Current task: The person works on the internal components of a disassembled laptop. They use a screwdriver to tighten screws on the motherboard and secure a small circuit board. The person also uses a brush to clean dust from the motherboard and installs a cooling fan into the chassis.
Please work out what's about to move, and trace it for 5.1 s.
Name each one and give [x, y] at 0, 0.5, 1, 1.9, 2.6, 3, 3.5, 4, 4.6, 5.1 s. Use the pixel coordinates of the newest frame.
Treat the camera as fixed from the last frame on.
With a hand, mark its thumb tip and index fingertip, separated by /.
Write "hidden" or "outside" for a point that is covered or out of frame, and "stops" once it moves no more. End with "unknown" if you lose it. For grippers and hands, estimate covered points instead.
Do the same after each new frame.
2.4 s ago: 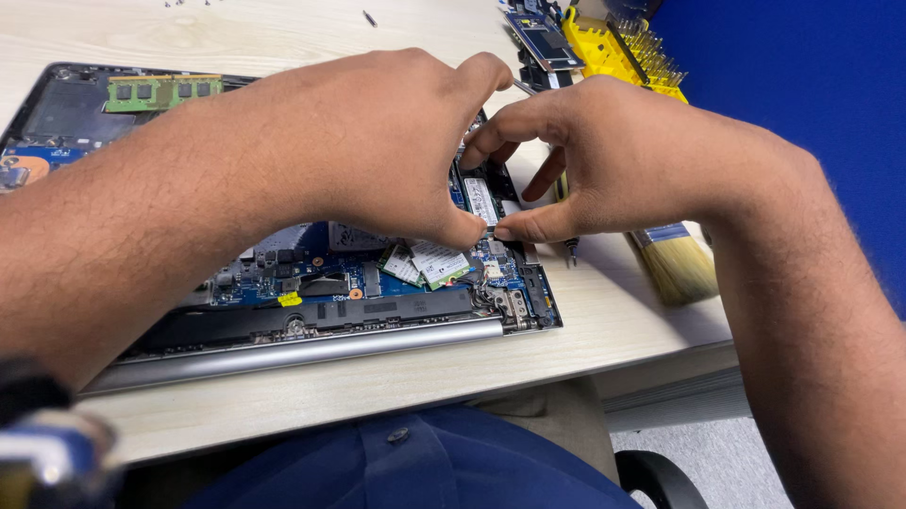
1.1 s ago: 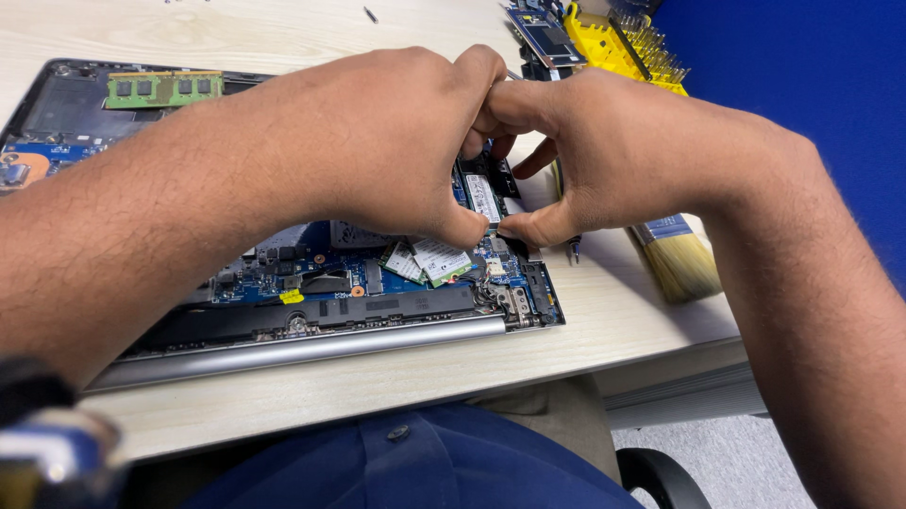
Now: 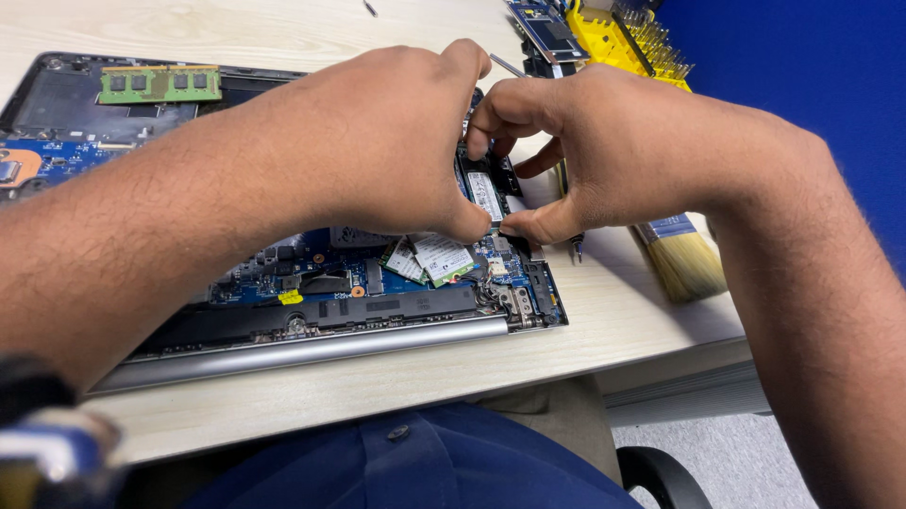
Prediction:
M.2 SSD with white label: [484, 195] [486, 195] [483, 189] [486, 174] stops
yellow and black screwdriver: [569, 208] [569, 208] [569, 208] [569, 208] [569, 208] [569, 208] [562, 199] [556, 190] [667, 86] [640, 161]
left hand: [463, 230]/[454, 69] [467, 228]/[462, 68] [471, 213]/[461, 42] [324, 136]/[303, 128] [178, 2]/[177, 3] outside [382, 64]/[371, 76] [411, 21]/[414, 72] [446, 72]/[471, 111] [446, 86]/[481, 126]
right hand: [521, 238]/[487, 145] [520, 231]/[469, 124] [536, 208]/[503, 85] [501, 179]/[488, 151] [570, 69]/[567, 59] [632, 90]/[629, 77] [514, 164]/[508, 143] [568, 194]/[596, 177] [679, 114]/[670, 100] [632, 172]/[655, 139]

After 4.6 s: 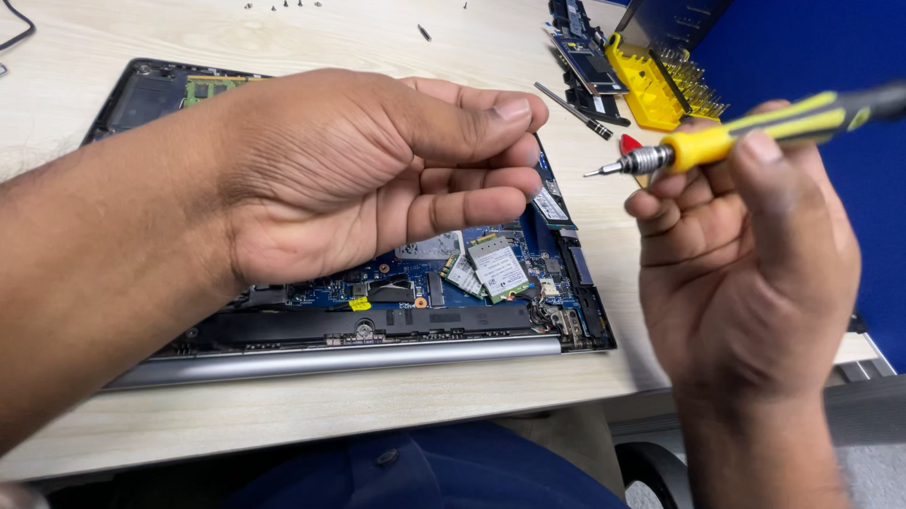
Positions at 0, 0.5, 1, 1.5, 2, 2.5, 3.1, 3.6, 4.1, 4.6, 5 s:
yellow and black screwdriver: [757, 131] [727, 215] [719, 218] [719, 207] [727, 198] [723, 190] [748, 177] [751, 188] [742, 178] [690, 172] [692, 180]
tiny screw: hidden [552, 125] [546, 131] [544, 137] [546, 134] [551, 141] [581, 150] [596, 210] [593, 231] [560, 244] [559, 244]
left hand: [515, 99]/[534, 138] [513, 113]/[542, 153] [517, 128]/[540, 153] [517, 131]/[533, 158] [524, 134]/[538, 152] [540, 137]/[545, 148] [532, 146]/[538, 132] [557, 323]/[545, 193] [549, 353]/[533, 226] [548, 353]/[537, 239] [550, 346]/[536, 236]
right hand: [757, 155]/[747, 139] [703, 215]/[730, 180] [692, 222]/[718, 188] [698, 200]/[710, 177] [721, 193]/[683, 167] [730, 188]/[667, 168] [813, 187]/[700, 185] [813, 155]/[713, 188] [771, 164]/[746, 130] [663, 184]/[681, 143] [659, 197]/[683, 153]

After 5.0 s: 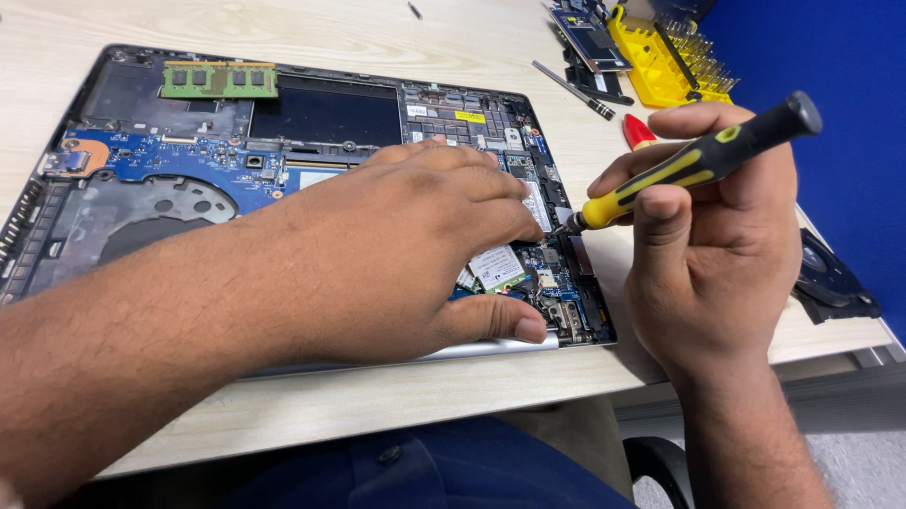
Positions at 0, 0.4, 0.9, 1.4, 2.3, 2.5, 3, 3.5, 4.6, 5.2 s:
yellow and black screwdriver: [687, 167] [686, 179] [680, 186] [680, 181] [641, 136] [632, 127] [634, 131] [628, 127] [626, 139] [621, 135]
right hand: [651, 186]/[677, 138] [639, 209]/[672, 153] [629, 223]/[664, 160] [635, 212]/[664, 155] [724, 96]/[737, 62] [704, 76]/[727, 64] [678, 100]/[743, 71] [603, 112]/[712, 47] [669, 118]/[730, 88] [648, 110]/[720, 88]

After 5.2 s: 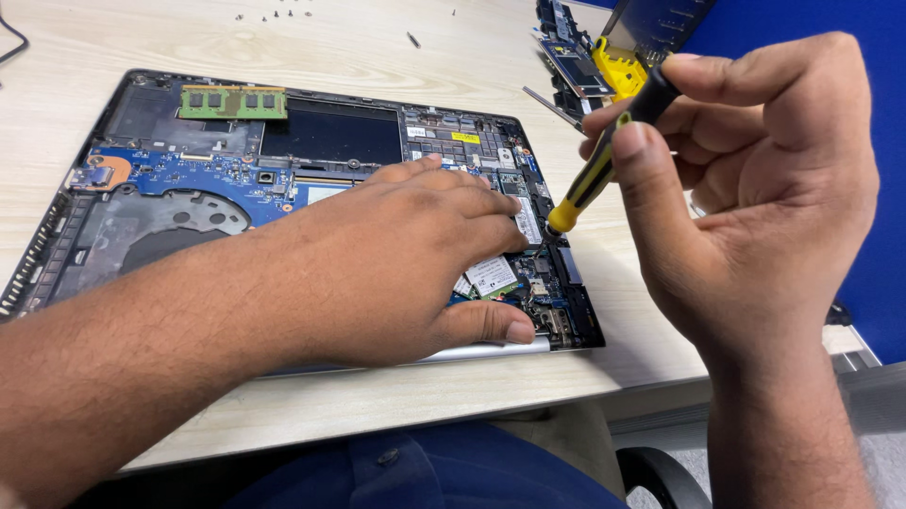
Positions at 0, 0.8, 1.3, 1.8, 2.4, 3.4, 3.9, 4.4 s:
right hand: [633, 130]/[697, 110] [608, 143]/[720, 109] [585, 156]/[713, 93] [600, 152]/[710, 104] [604, 145]/[685, 98] [622, 126]/[647, 52] [592, 163]/[627, 61] [599, 149]/[676, 92]

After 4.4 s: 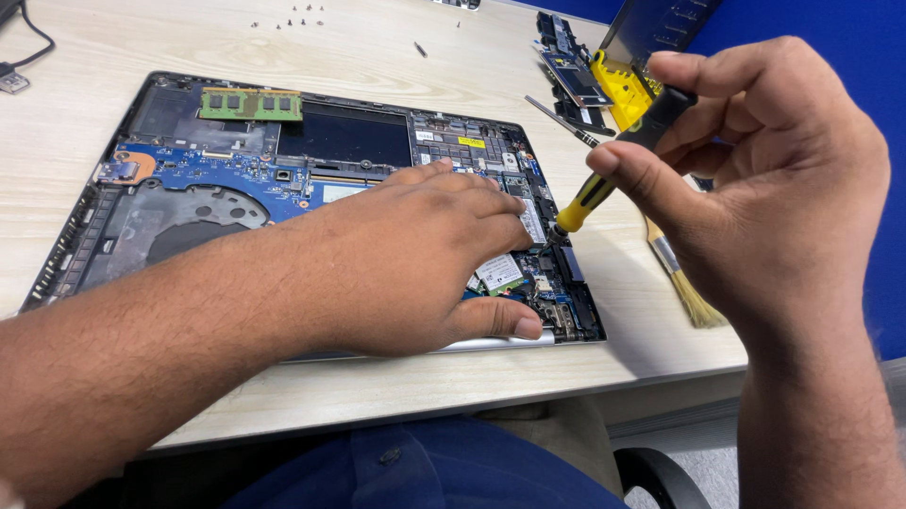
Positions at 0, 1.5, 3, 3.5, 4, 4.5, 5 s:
M.2 SSD with white label: [532, 221] [536, 217] [532, 221] [532, 222] [534, 222] [512, 214] [512, 214]
yellow and black screwdriver: [620, 160] [624, 151] [609, 157] [613, 157] [611, 154] [589, 190] [555, 192]
left hand: [533, 333]/[519, 238] [535, 337]/[521, 238] [536, 336]/[520, 236] [536, 337]/[521, 238] [535, 336]/[517, 240] [436, 232]/[433, 179] [386, 184]/[368, 157]
right hand: [610, 150]/[685, 95] [609, 143]/[713, 90] [617, 138]/[687, 87] [620, 124]/[662, 62] [612, 135]/[646, 65] [568, 198]/[600, 165] [563, 199]/[586, 165]

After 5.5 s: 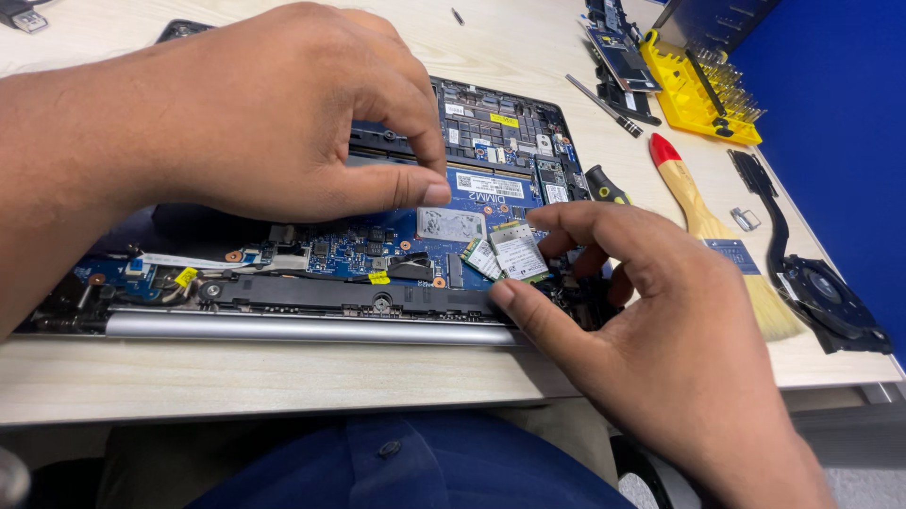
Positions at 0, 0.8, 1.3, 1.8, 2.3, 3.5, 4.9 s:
larger wireless card with white label: [518, 253] [541, 232] [534, 241] [540, 240] [540, 245] [549, 245] [533, 257]
left hand: [438, 207]/[423, 169] [464, 321]/[499, 209] [464, 320]/[484, 233] [466, 325]/[485, 241] [470, 251]/[481, 232] [462, 248]/[481, 245] [486, 291]/[496, 246]
right hand: [511, 294]/[544, 230] [533, 255]/[565, 188] [520, 267]/[554, 213] [530, 254]/[546, 222] [563, 290]/[543, 221] [554, 291]/[544, 214] [569, 294]/[572, 266]

